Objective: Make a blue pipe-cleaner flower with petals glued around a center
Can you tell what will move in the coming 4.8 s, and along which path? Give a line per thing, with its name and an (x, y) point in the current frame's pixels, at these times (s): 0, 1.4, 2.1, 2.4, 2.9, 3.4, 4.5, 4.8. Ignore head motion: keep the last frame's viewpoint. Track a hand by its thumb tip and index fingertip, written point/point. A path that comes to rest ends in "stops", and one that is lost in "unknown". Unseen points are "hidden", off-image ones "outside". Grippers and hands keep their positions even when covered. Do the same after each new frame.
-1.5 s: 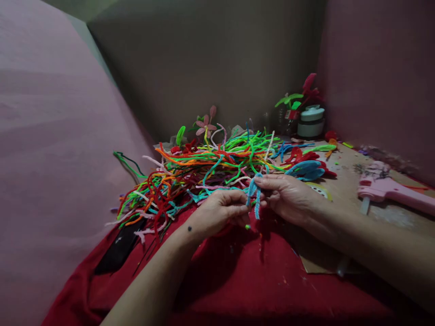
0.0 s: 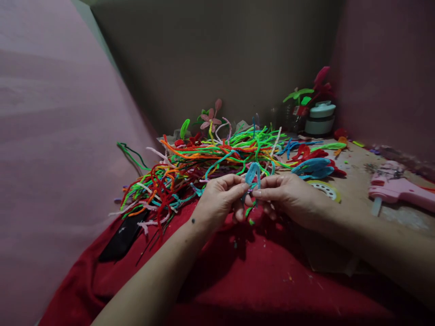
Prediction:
blue pipe-cleaner petal: (253, 177) (250, 182) (254, 180) (253, 186) (263, 193) (261, 193) (255, 184) (250, 197)
left hand: (251, 185)/(250, 190) (250, 194)/(247, 193) (255, 189)/(254, 189) (261, 195)/(258, 199) (261, 202)/(254, 202) (253, 191)/(251, 194) (254, 188)/(248, 185) (250, 186)/(251, 189)
right hand: (251, 195)/(258, 200) (257, 192)/(258, 198) (254, 188)/(259, 195) (255, 179)/(256, 186) (258, 175)/(264, 185) (258, 177)/(262, 184) (252, 192)/(261, 202) (248, 201)/(261, 216)

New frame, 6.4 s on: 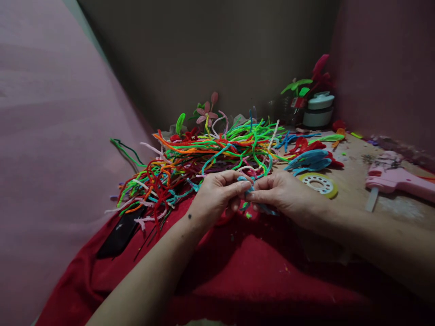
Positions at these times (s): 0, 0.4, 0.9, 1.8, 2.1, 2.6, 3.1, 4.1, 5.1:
blue pipe-cleaner petal: (248, 186) (248, 186) (248, 184) (254, 177) (255, 176) (256, 169) (257, 170) (246, 186) (250, 187)
left hand: (252, 183)/(250, 186) (251, 183)/(247, 192) (241, 171)/(240, 177) (248, 189)/(243, 201) (247, 194)/(246, 200) (263, 185)/(260, 190) (264, 199)/(259, 203) (241, 187)/(245, 190) (249, 182)/(251, 190)
right hand: (245, 197)/(251, 208) (248, 197)/(258, 207) (247, 194)/(258, 204) (246, 180)/(259, 191) (245, 182)/(261, 192) (251, 173)/(253, 178) (250, 174)/(255, 182) (247, 195)/(257, 206) (248, 197)/(257, 207)

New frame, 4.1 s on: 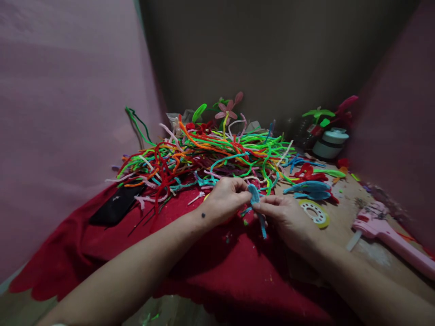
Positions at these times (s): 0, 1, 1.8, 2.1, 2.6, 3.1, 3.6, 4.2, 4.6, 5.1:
blue pipe-cleaner petal: (255, 197) (259, 200) (263, 190) (264, 192) (266, 189) (264, 191) (263, 194) (265, 190) (267, 190) (264, 192)
left hand: (250, 198)/(253, 201) (260, 196)/(260, 204) (258, 197)/(254, 203) (256, 200)/(253, 205) (267, 197)/(262, 198) (264, 197)/(261, 202) (264, 197)/(259, 206) (261, 192)/(256, 200) (263, 197)/(260, 199) (264, 195)/(258, 199)
right hand: (253, 206)/(261, 219) (254, 208)/(260, 219) (263, 191)/(263, 197) (261, 198)/(266, 202) (263, 192)/(264, 194) (265, 188)/(265, 193) (263, 191)/(266, 194) (262, 191)/(260, 191) (261, 189)/(262, 199) (270, 185)/(274, 195)

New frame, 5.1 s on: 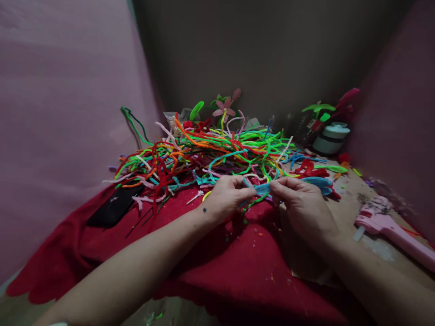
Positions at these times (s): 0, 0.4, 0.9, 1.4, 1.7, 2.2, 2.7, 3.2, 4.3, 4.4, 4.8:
blue pipe-cleaner petal: (262, 189) (265, 188) (262, 191) (265, 189) (269, 190) (270, 189) (273, 187) (269, 188) (312, 192) (309, 195) (309, 195)
left hand: (262, 192)/(257, 197) (262, 196)/(259, 200) (264, 194)/(260, 198) (262, 198)/(260, 199) (258, 201)/(259, 203) (265, 199)/(258, 204) (252, 190)/(255, 190) (257, 201)/(251, 213) (301, 184)/(299, 180) (298, 175)/(297, 175) (231, 157)/(229, 157)
right hand: (269, 183)/(273, 193) (259, 190)/(261, 198) (265, 184)/(264, 199) (259, 193)/(264, 203) (261, 195)/(269, 205) (265, 193)/(266, 201) (265, 192)/(275, 200) (265, 192)/(268, 199) (245, 228)/(254, 235) (247, 227)/(257, 237) (264, 198)/(272, 225)

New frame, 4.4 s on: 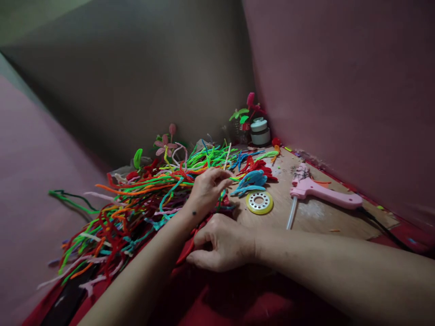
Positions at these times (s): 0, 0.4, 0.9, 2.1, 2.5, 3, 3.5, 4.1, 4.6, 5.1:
long blue pipe cleaner: hidden (189, 215) (189, 215) (191, 209) (191, 207) (201, 196) (214, 182) (217, 181) (217, 180) (216, 174)
left hand: (231, 181)/(232, 180) (167, 194)/(170, 193) (175, 221)/(180, 221) (178, 215)/(183, 216) (173, 209)/(174, 211) (193, 216)/(196, 218) (183, 215)/(186, 214) (180, 212)/(184, 212) (179, 211)/(183, 211) (199, 229)/(196, 202)
right hand: (191, 259)/(206, 263) (190, 225)/(207, 247) (217, 167)/(219, 181) (205, 205)/(200, 203) (211, 204)/(207, 204) (187, 209)/(192, 218) (215, 169)/(216, 179) (218, 168)/(218, 177) (217, 171)/(217, 177) (224, 169)/(217, 173)

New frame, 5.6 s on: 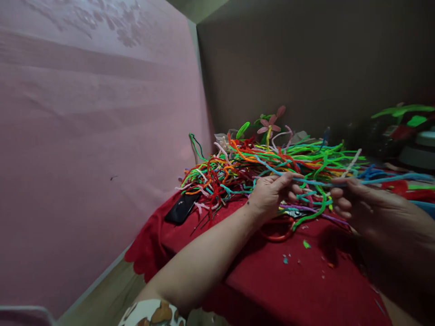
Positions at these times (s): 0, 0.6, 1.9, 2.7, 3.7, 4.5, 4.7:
long blue pipe cleaner: (326, 185) (315, 181) (332, 186) (331, 184) (331, 188) (325, 198) (322, 200)
left hand: (293, 174)/(302, 180) (276, 168)/(279, 169) (318, 189)/(321, 186) (311, 181)/(308, 182) (316, 188)/(317, 189) (317, 185)/(313, 187) (321, 188)/(317, 189)
right hand: (343, 186)/(337, 183) (345, 185)/(342, 183) (347, 188)/(347, 183) (336, 186)/(335, 184) (333, 189)/(330, 190) (322, 199)/(331, 211) (320, 207)/(328, 217)

